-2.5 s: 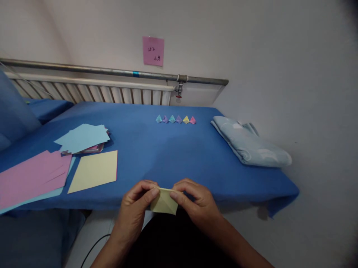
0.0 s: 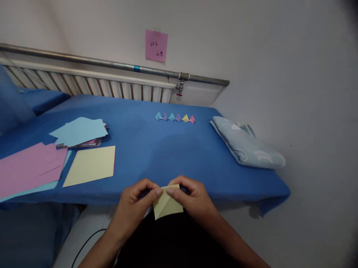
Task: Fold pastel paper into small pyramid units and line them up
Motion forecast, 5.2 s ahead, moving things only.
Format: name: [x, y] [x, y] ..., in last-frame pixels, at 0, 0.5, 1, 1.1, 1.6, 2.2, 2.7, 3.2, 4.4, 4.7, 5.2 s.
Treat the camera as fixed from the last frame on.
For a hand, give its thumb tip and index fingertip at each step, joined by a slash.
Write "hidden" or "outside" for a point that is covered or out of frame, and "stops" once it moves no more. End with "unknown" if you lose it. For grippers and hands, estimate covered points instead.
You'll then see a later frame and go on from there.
small folded yellow paper: [168, 203] [167, 186] [171, 193] [172, 195] [169, 198] [171, 199] [168, 197] [166, 192] [167, 193] [167, 192] [163, 183]
left hand: [160, 189]/[158, 196] [165, 191]/[162, 198] [155, 195]/[163, 195] [154, 196]/[163, 196] [151, 181]/[160, 196] [164, 193]/[160, 204] [163, 192]/[157, 203] [159, 188]/[154, 201] [160, 196]/[157, 203] [160, 188]/[156, 199] [159, 181]/[156, 185]
right hand: [168, 189]/[169, 195] [175, 178]/[173, 182] [178, 188]/[175, 191] [179, 188]/[175, 192] [184, 194]/[174, 196] [170, 183]/[171, 189] [172, 186]/[172, 192] [174, 186]/[180, 194] [175, 193]/[175, 202] [176, 184]/[177, 193] [176, 187]/[168, 182]

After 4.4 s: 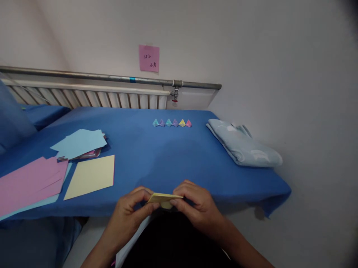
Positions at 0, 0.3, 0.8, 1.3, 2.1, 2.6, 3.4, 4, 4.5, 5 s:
small folded yellow paper: [165, 199] [166, 198] [161, 189] [164, 185] [165, 185] [166, 186] [170, 185] [179, 182] stops
left hand: [158, 202]/[155, 209] [158, 194]/[155, 206] [157, 187]/[155, 192] [156, 190]/[164, 185] [160, 193]/[164, 186] [159, 189]/[163, 186] [161, 180]/[168, 182] [170, 187]/[176, 181] [174, 187]/[175, 180] [174, 186]/[175, 181]
right hand: [173, 198]/[173, 207] [173, 189]/[175, 198] [174, 192]/[166, 187] [173, 190]/[164, 185] [175, 190]/[170, 187] [175, 191]/[170, 188] [181, 183]/[175, 185] [191, 186]/[184, 177] [192, 181]/[182, 175] [190, 186]/[182, 180]

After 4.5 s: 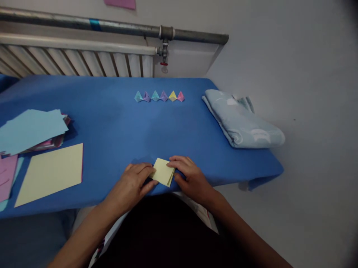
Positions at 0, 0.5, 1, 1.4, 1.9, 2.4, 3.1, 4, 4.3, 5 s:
small folded yellow paper: [163, 172] [163, 172] [161, 172] [161, 172] [164, 172] [164, 171] [165, 171] [164, 170] [160, 165] [160, 171]
left hand: [156, 181]/[158, 172] [156, 179]/[158, 172] [156, 181]/[158, 173] [157, 181]/[158, 172] [154, 176]/[158, 172] [153, 172]/[155, 173] [153, 169]/[153, 173] [152, 167]/[152, 171] [151, 168]/[152, 171] [147, 171]/[144, 173]
right hand: [178, 172]/[166, 166] [175, 178]/[165, 173] [171, 178]/[162, 174] [170, 178]/[161, 174] [173, 168]/[169, 170] [175, 164]/[173, 166] [174, 162]/[175, 165] [174, 161]/[175, 162] [163, 165]/[160, 170] [162, 166]/[158, 168]

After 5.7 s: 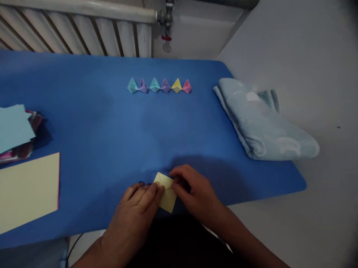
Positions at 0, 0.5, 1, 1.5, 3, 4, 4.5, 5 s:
small folded yellow paper: [167, 191] [168, 192] [164, 195] [159, 194] [155, 175] [158, 188] [158, 180] [158, 179]
left hand: [147, 201]/[164, 187] [149, 203]/[165, 189] [151, 211]/[164, 195] [136, 210]/[152, 196] [153, 186]/[154, 170] [144, 194]/[153, 189] [145, 188]/[149, 185] [146, 184]/[147, 186]
right hand: [176, 182]/[169, 178] [179, 180]/[176, 167] [164, 185]/[160, 191] [164, 189]/[158, 187] [161, 181]/[158, 177] [171, 190]/[165, 190] [170, 183]/[169, 185] [171, 179]/[171, 184]

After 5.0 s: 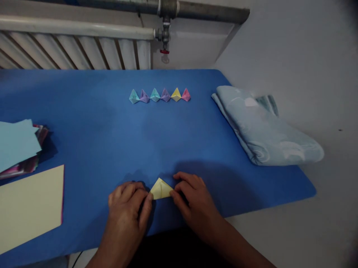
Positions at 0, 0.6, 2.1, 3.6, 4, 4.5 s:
left hand: [150, 195]/[151, 197] [150, 192]/[147, 197] [157, 199]/[163, 195] [156, 188]/[154, 194] [156, 188]/[154, 194] [156, 188]/[153, 191]
right hand: [175, 189]/[175, 195] [174, 190]/[175, 194] [175, 191]/[172, 193] [174, 191]/[172, 191] [171, 192]/[172, 191] [178, 190]/[178, 185]

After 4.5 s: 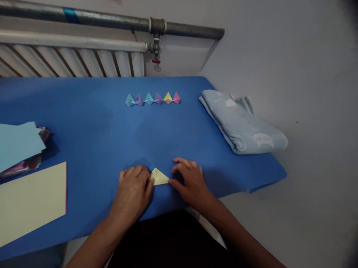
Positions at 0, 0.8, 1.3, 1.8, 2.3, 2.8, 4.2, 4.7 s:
small folded yellow paper: [159, 177] [148, 182] [147, 182] [151, 181] [154, 177] [153, 174] [157, 202] [153, 227]
left hand: [152, 177]/[150, 181] [139, 183]/[140, 185] [140, 183]/[140, 185] [143, 197]/[150, 184] [143, 201]/[156, 185] [145, 198]/[156, 189] [149, 217]/[156, 204] [138, 233]/[145, 228]
right hand: [172, 178]/[172, 174] [153, 179]/[149, 185] [149, 181]/[147, 185] [153, 181]/[149, 185] [162, 179]/[161, 178] [155, 194]/[148, 182] [161, 211]/[155, 197] [158, 239]/[148, 220]

